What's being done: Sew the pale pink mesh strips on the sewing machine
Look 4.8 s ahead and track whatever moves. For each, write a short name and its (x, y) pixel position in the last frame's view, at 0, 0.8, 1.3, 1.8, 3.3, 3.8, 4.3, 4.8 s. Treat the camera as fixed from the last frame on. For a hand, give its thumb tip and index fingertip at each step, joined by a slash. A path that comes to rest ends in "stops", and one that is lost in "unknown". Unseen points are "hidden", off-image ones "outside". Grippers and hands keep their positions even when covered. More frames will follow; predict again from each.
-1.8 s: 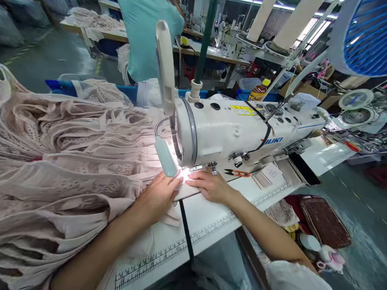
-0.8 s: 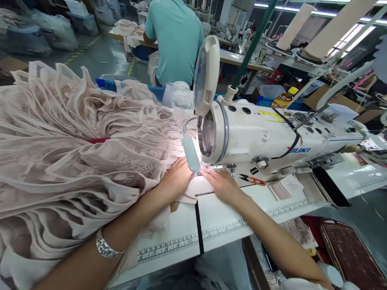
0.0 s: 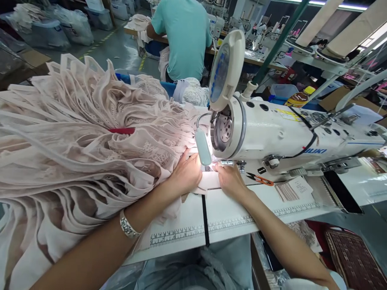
pale pink lace mesh piece: (158, 155) (160, 154) (160, 151) (159, 149) (162, 139) stops
small pink fabric tab: hidden hidden hidden hidden hidden (294, 186) (216, 178) (213, 181)
left hand: (200, 169)/(204, 168) (196, 171)/(203, 171) (197, 170)/(202, 173) (196, 170)/(202, 171) (184, 188)/(194, 174) (194, 174)/(201, 169) (203, 190)/(212, 181) (201, 185)/(209, 176)
right hand: (220, 172)/(210, 171) (222, 177)/(209, 167) (221, 177)/(209, 167) (222, 175)/(209, 167) (276, 187)/(271, 185) (307, 182)/(303, 181) (224, 172)/(220, 169) (216, 174)/(216, 176)

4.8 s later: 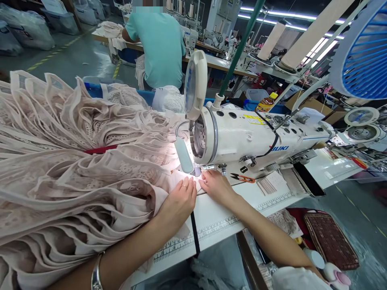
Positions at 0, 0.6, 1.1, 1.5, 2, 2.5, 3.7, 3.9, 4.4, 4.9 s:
left hand: (187, 192)/(195, 182) (188, 195)/(198, 183) (189, 192)/(198, 182) (190, 190)/(196, 185) (191, 190)/(197, 180) (190, 188)/(197, 178) (180, 178)/(187, 180) (181, 181)/(187, 183) (187, 183)/(193, 185) (185, 185)/(189, 190)
right hand: (201, 179)/(202, 181) (200, 174)/(205, 184) (200, 181)/(194, 181) (206, 180)/(193, 175) (208, 181)/(192, 174) (207, 179)/(192, 173) (207, 181)/(193, 177) (207, 181)/(194, 178) (209, 178)/(197, 178) (206, 183)/(195, 186)

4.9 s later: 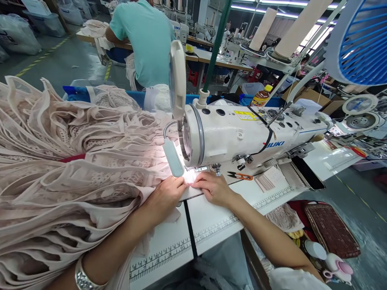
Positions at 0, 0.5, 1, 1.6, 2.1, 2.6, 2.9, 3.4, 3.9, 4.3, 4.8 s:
left hand: (180, 187)/(185, 192) (171, 190)/(188, 187) (179, 185)/(185, 186) (182, 181)/(185, 182) (182, 180)/(183, 181) (184, 179)/(186, 174) (184, 179)/(186, 176) (184, 178)/(188, 174) (184, 178)/(188, 169) (184, 178)/(187, 170) (180, 174)/(181, 174)
right hand: (202, 184)/(191, 187) (203, 184)/(191, 187) (202, 183)/(189, 183) (204, 182)/(188, 176) (201, 179)/(194, 173) (204, 180)/(193, 178) (204, 181)/(191, 174) (205, 180)/(190, 173) (205, 180)/(190, 172) (205, 179)/(190, 173) (201, 179)/(193, 178)

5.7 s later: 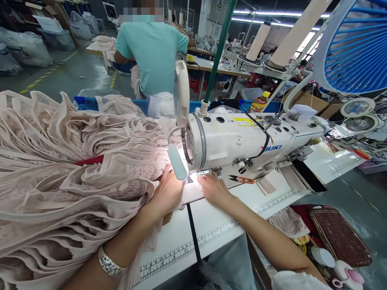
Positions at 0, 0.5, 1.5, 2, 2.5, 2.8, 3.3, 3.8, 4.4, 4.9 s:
pale pink lace mesh piece: (122, 172) (123, 172) (121, 172) (122, 170) (121, 167) (138, 160) stops
pale pink lace mesh piece: hidden hidden hidden hidden (113, 190) (119, 192) (139, 188) (140, 184) (138, 184) (137, 185)
small pink fabric tab: hidden hidden hidden hidden hidden hidden hidden (268, 184) (271, 182) (207, 184)
right hand: (207, 184)/(199, 185) (206, 186)/(193, 177) (206, 185)/(192, 177) (204, 184)/(193, 177) (204, 181)/(199, 183) (181, 212)/(174, 202) (206, 220)/(212, 223) (273, 178)/(273, 181) (274, 177)/(274, 181) (215, 188)/(214, 192)

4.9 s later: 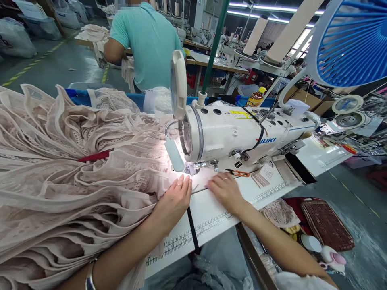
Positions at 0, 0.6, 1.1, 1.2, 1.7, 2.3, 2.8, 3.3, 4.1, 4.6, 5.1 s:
pale pink lace mesh piece: (134, 179) (134, 176) (134, 177) (134, 177) (134, 176) (131, 175) (126, 176) (125, 176) (120, 173) (123, 171) (124, 172)
small pink fabric tab: (204, 177) (190, 184) (194, 182) (194, 182) (192, 183) (198, 183) (197, 184) (196, 183) (190, 186) stops
left hand: (183, 192)/(192, 181) (175, 186)/(188, 174) (181, 193)/(192, 182) (182, 193)/(192, 182) (181, 187)/(187, 186) (189, 189)/(194, 178) (187, 186)/(193, 177) (186, 183)/(193, 174) (174, 187)/(183, 181) (180, 181)/(188, 182) (189, 175)/(183, 183)
right hand: (212, 181)/(211, 185) (194, 176)/(197, 180) (195, 174)/(199, 180) (195, 174)/(197, 180) (196, 180)/(189, 179) (201, 176)/(188, 173) (201, 175)/(187, 174) (202, 175)/(191, 175) (200, 179)/(188, 177) (204, 175)/(192, 175) (205, 174)/(192, 176)

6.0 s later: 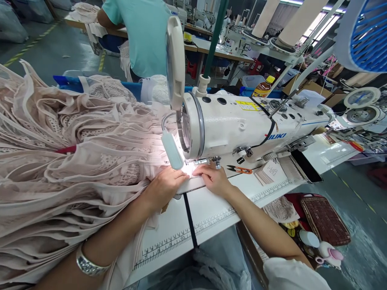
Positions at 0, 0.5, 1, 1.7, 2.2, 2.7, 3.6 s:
pale pink lace mesh piece: (120, 168) (119, 168) (118, 167) (116, 164) (119, 162) (123, 162) (131, 155)
left hand: (180, 179)/(189, 180) (181, 181)/(187, 184) (175, 182)/(186, 180) (180, 176)/(183, 180) (182, 171)/(183, 173) (180, 171)/(181, 171) (183, 167)/(185, 171)

